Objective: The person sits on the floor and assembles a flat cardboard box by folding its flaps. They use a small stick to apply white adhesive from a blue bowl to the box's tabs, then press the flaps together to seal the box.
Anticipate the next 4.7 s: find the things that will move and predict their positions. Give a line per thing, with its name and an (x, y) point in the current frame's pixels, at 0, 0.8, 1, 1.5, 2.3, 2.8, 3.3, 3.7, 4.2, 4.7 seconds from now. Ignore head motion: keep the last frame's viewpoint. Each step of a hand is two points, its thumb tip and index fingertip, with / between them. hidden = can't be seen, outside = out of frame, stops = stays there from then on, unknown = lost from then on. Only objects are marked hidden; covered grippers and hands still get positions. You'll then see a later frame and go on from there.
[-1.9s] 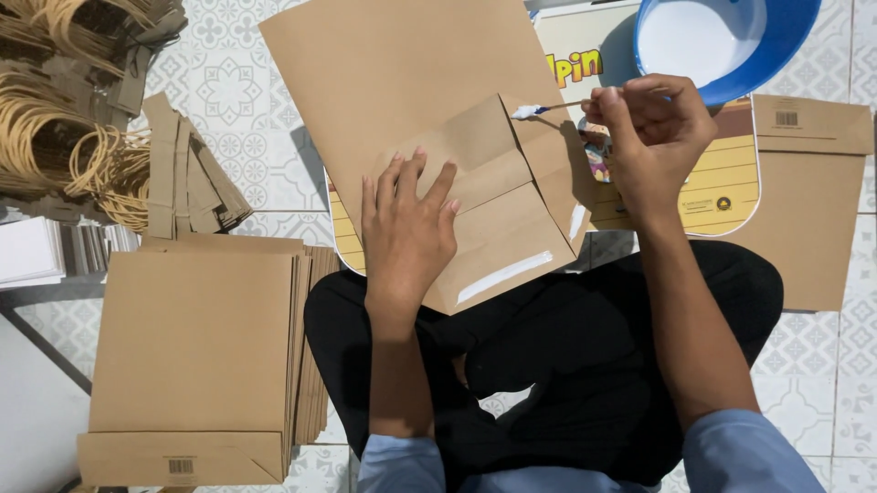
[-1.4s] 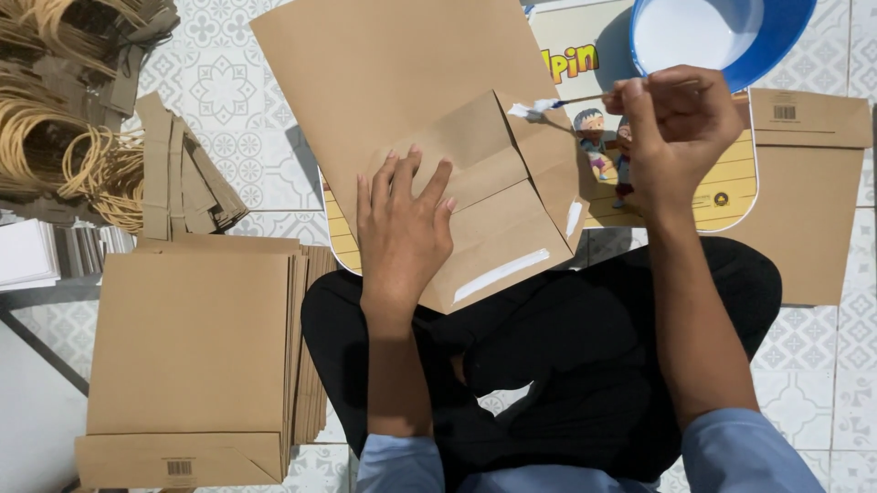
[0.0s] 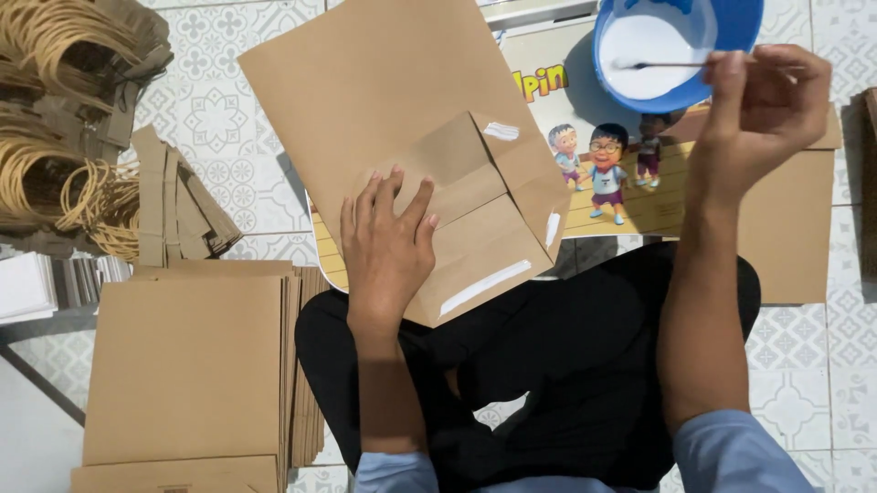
thin glue applicator stick: (702, 64) (739, 51) (733, 53) (744, 53) (650, 65) (423, 211) (411, 223) (424, 198) (415, 214) (408, 232)
left hand: (430, 218)/(429, 183) (429, 218)/(429, 183) (429, 218)/(430, 184) (388, 231)/(388, 196) (347, 231)/(356, 211) (352, 234)/(361, 214) stops
right hand: (740, 48)/(757, 58) (771, 35)/(797, 46) (765, 33)/(790, 45) (771, 33)/(801, 39) (699, 55)/(682, 54) (434, 210)/(446, 204) (418, 234)/(425, 230) (437, 205)/(445, 209) (423, 226)/(425, 224) (404, 238)/(411, 246)

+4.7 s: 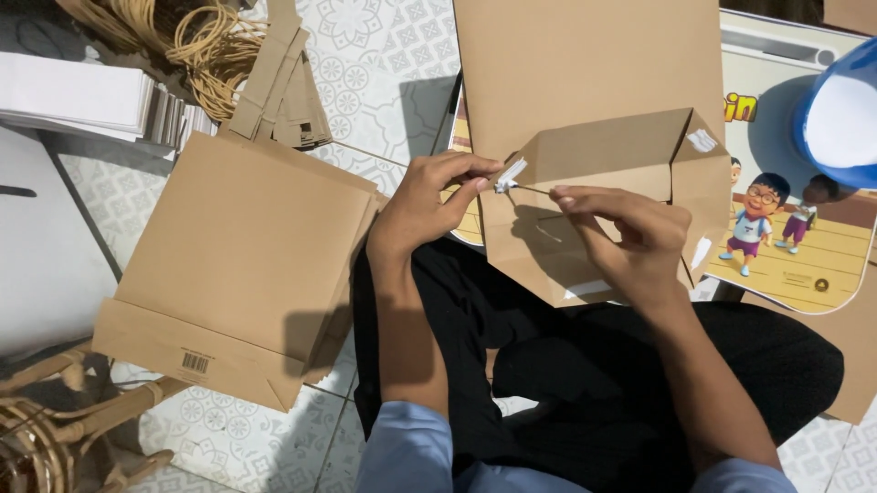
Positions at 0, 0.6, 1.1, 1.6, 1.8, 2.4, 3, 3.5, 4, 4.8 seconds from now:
brown paper bag with folded bottom flaps: (592, 112) (596, 109) (620, 58) (624, 36) (629, 37) (623, 33) (612, 67) stops
thin glue applicator stick: (565, 196) (810, 128) outside outside outside outside (658, 189) (627, 189) (646, 195) (693, 184)
left hand: (486, 181)/(503, 167) (509, 223)/(508, 147) (533, 179)/(516, 115) (543, 180)/(533, 105) (549, 214)/(535, 106) (547, 211)/(511, 96) (530, 203)/(521, 104) (530, 206)/(523, 108) stops
right hand: (555, 201)/(564, 211) (872, 138)/(846, 160) outside outside outside outside (678, 176)/(702, 187) (639, 181)/(658, 185) (663, 183)/(673, 186) (726, 166)/(750, 173)

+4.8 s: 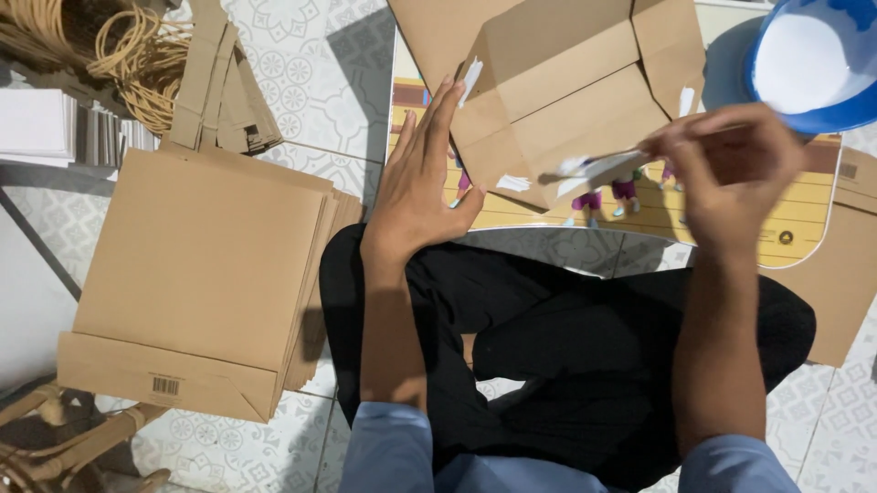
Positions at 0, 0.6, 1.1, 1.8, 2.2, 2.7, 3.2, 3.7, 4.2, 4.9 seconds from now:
brown paper bag with folded bottom flaps: (544, 33) (550, 48) (553, 68) (558, 70) (552, 63) (557, 68) (554, 69) (557, 71) (554, 72) (523, 98)
thin glue applicator stick: (639, 149) outside (861, 108) stops
left hand: (475, 185)/(461, 85) (481, 173)/(456, 95) (471, 185)/(467, 139) (463, 164)/(461, 127) (438, 148)/(446, 99) (437, 151)/(454, 113) (435, 151)/(448, 99) (429, 151)/(445, 94) (422, 169)/(480, 150) (514, 186)/(546, 163)
right hand: (673, 126)/(697, 130) outside (765, 101)/(783, 48) (543, 190)/(525, 159) (491, 165)/(442, 141) (527, 184)/(485, 173) (508, 172)/(474, 167) (501, 175)/(468, 160) (613, 173)/(576, 130) (643, 137)/(634, 112)

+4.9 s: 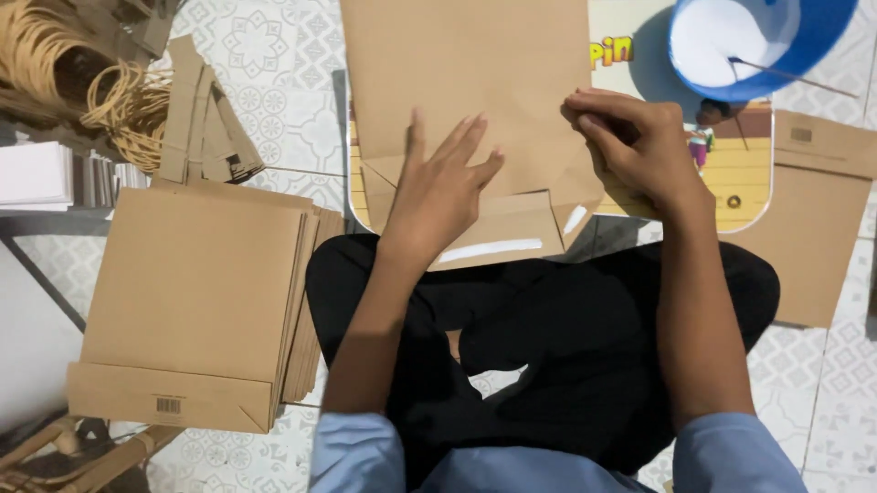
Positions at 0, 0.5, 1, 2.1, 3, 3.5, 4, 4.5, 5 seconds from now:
brown paper bag with folded bottom flaps: (469, 101) (468, 103) (465, 104) (467, 106) (469, 89) (481, 57) (482, 55) (475, 69) (479, 71)
left hand: (473, 183)/(501, 159) (524, 182)/(531, 155) (528, 184)/(530, 157) (527, 184)/(526, 160) (415, 286)/(402, 169) (440, 205)/(409, 140) (442, 195)/(408, 145) (410, 222)/(409, 147) (398, 218)/(407, 146)
right hand: (581, 124)/(569, 102) (574, 137)/(563, 107) (543, 182)/(552, 114) (546, 177)/(555, 111) (573, 267)/(542, 156) (574, 176)/(570, 119) (502, 204)/(478, 187) (454, 249)/(443, 220) (441, 229)/(426, 190)

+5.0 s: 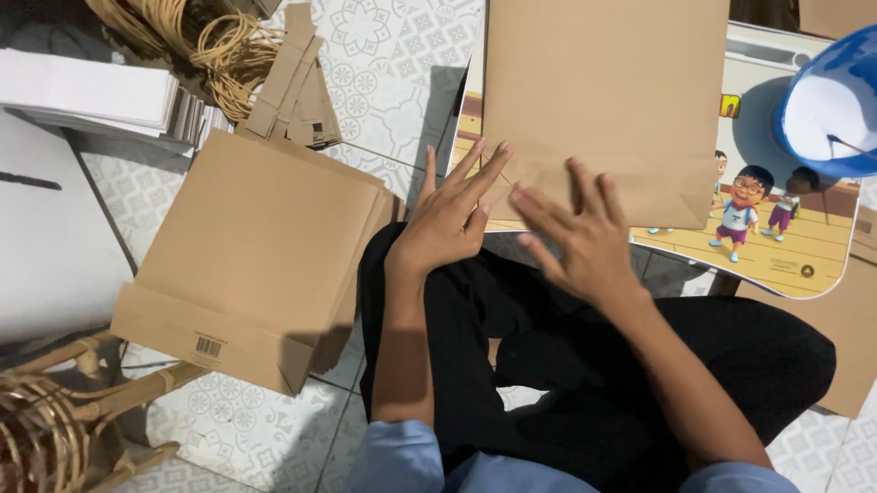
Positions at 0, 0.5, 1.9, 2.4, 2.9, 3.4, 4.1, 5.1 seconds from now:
brown paper bag with folded bottom flaps: (603, 93) (604, 88) (613, 77) (609, 80) (610, 78) (600, 79) (598, 82) (619, 100)
left hand: (479, 213)/(513, 148) (487, 206)/(516, 164) (518, 175)/(518, 175) (517, 173)/(518, 173) (520, 179)/(534, 173) (602, 212)/(625, 192) (602, 213)/(628, 194) (566, 233)/(565, 204)
right hand: (520, 233)/(515, 193) (509, 245)/(495, 212) (578, 230)/(636, 167) (500, 260)/(530, 182) (598, 236)/(638, 178) (604, 239)/(640, 183) (598, 233)/(636, 179) (633, 256)/(653, 224)

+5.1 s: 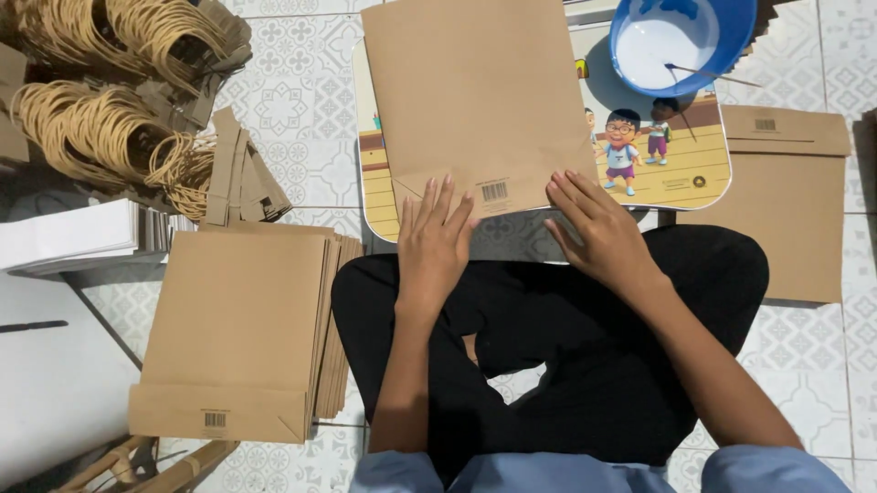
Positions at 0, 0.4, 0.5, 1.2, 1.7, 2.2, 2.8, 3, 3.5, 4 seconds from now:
left hand: (480, 220)/(472, 197) (480, 204)/(471, 187) (472, 203)/(466, 185) (464, 204)/(456, 178) (448, 201)/(447, 179) (450, 195)/(441, 183) (435, 201)/(441, 180) (435, 207)/(439, 179) (434, 204)/(434, 181) (439, 207)/(405, 175)
right hand: (544, 220)/(546, 188) (481, 238)/(482, 190) (471, 243)/(466, 190) (545, 232)/(562, 176) (462, 246)/(445, 188) (574, 225)/(548, 167) (532, 226)/(496, 172) (484, 227)/(440, 184) (567, 213)/(539, 164) (548, 214)/(553, 170)

